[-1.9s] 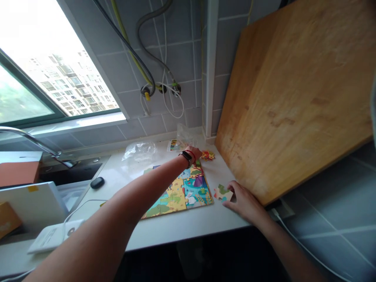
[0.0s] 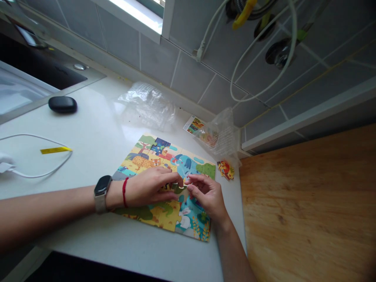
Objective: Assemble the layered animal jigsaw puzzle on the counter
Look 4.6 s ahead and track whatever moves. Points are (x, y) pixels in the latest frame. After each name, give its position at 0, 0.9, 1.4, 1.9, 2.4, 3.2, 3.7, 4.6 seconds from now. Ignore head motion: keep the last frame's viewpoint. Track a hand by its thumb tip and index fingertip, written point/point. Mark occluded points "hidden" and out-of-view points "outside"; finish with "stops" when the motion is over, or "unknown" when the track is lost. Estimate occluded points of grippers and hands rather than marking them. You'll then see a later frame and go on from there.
cream puzzle piece with green tree and cloud: (180, 185) (155, 143) (156, 146) stops
left hand: (178, 195)/(179, 189) (166, 150)/(165, 140) (163, 154)/(166, 144) (156, 151)/(163, 149) (157, 151)/(163, 151) (160, 155)/(163, 151) (159, 154)/(164, 151) (160, 152)/(164, 151)
right hand: (188, 186)/(186, 178) (194, 179)/(191, 175) stops

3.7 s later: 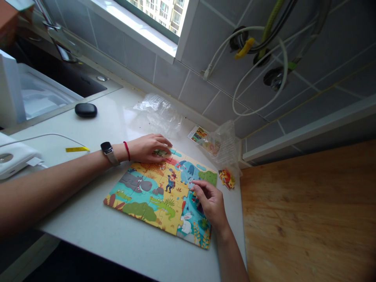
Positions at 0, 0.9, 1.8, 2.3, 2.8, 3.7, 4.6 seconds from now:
left hand: (165, 159)/(170, 157) (166, 157)/(170, 157) (165, 151)/(168, 148) stops
right hand: (195, 185)/(191, 183) (195, 185)/(191, 183) (196, 185)/(192, 182) (224, 176)/(231, 174) (223, 182)/(228, 178) (221, 178)/(227, 174) (227, 191)/(229, 185)

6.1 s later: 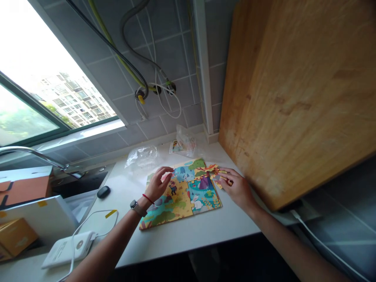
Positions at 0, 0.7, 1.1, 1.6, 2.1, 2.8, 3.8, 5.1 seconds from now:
red lion mane puzzle piece: (203, 172) (214, 169) (212, 170) (210, 174) (195, 182) (195, 188) (195, 188) (193, 191)
yellow puzzle piece with small lion: (215, 173) (219, 175) (223, 175) (223, 173) (220, 168) (217, 171) (216, 172) (215, 173)
orange and yellow striped puzzle piece: hidden hidden hidden hidden (227, 176) (225, 178) (222, 180) (218, 182)
left hand: (170, 174)/(172, 173) (206, 173)/(219, 161) (215, 179)/(220, 165) (214, 184)/(216, 166) (198, 188)/(194, 175) (199, 199)/(194, 182) (198, 193)/(193, 183) (181, 174)/(186, 170)

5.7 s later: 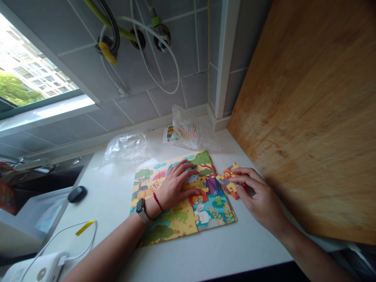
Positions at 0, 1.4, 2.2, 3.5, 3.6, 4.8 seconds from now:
yellow puzzle piece with small lion: (227, 176) (222, 192) (223, 190) (214, 188) stops
orange and yellow striped puzzle piece: (233, 190) (234, 199) (236, 197) (239, 185) stops
left hand: (200, 193)/(198, 174) (206, 198)/(209, 185) (208, 199)/(211, 197) (198, 187)/(196, 187) (199, 188)/(197, 189) (200, 196)/(209, 189)
right hand: (236, 182)/(229, 182) (227, 194)/(225, 193) (230, 191)/(226, 192) (223, 210)/(208, 196) (224, 209)/(209, 197) (221, 197)/(215, 188)

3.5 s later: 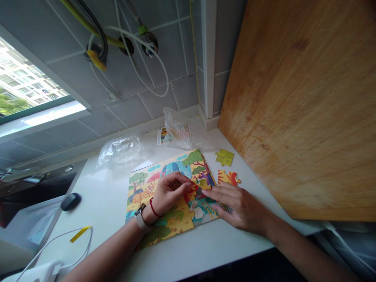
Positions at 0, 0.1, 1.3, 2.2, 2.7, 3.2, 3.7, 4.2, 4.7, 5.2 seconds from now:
orange and yellow striped puzzle piece: (228, 179) (228, 179) (228, 179) (228, 179) (227, 172) (228, 177) (225, 187) (223, 186) (217, 187) (210, 184)
left hand: (190, 183)/(189, 185) (191, 184)/(190, 186) (194, 193)/(202, 186) (195, 192)/(203, 186) (195, 189)/(203, 183) (186, 185)/(197, 179) (195, 190)/(203, 188) (195, 190)/(202, 189) (195, 191)/(204, 189) (197, 195)/(204, 180)
right hand: (215, 204)/(200, 192) (216, 203)/(201, 193) (214, 193)/(208, 184) (215, 190)/(205, 186) (226, 177)/(222, 166) (225, 177)/(221, 168) (221, 185)/(211, 180) (221, 185)/(217, 184) (219, 189)/(212, 176) (219, 186)/(217, 177)

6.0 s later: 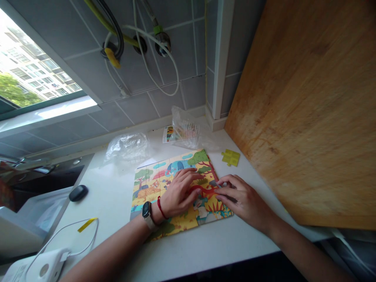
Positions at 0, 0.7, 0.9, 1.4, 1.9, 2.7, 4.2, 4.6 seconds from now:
orange and yellow striped puzzle piece: (213, 201) (206, 209) (205, 210) (203, 211) stops
green puzzle piece: (231, 157) (231, 157) (231, 157) (231, 157) (231, 157) (231, 157) (229, 166) (229, 170)
left hand: (200, 189)/(204, 180) (197, 189)/(207, 183) (194, 184)/(205, 182) (195, 183)/(206, 183) (192, 185)/(206, 183) (194, 203)/(212, 189) (208, 218)/(218, 190) (208, 216)/(216, 187)
right hand: (219, 193)/(213, 193) (213, 218)/(206, 204) (211, 218)/(206, 209) (210, 220)/(205, 212) (209, 222)/(204, 215) (209, 220)/(205, 216) (229, 180)/(231, 165) (228, 177)/(230, 162)

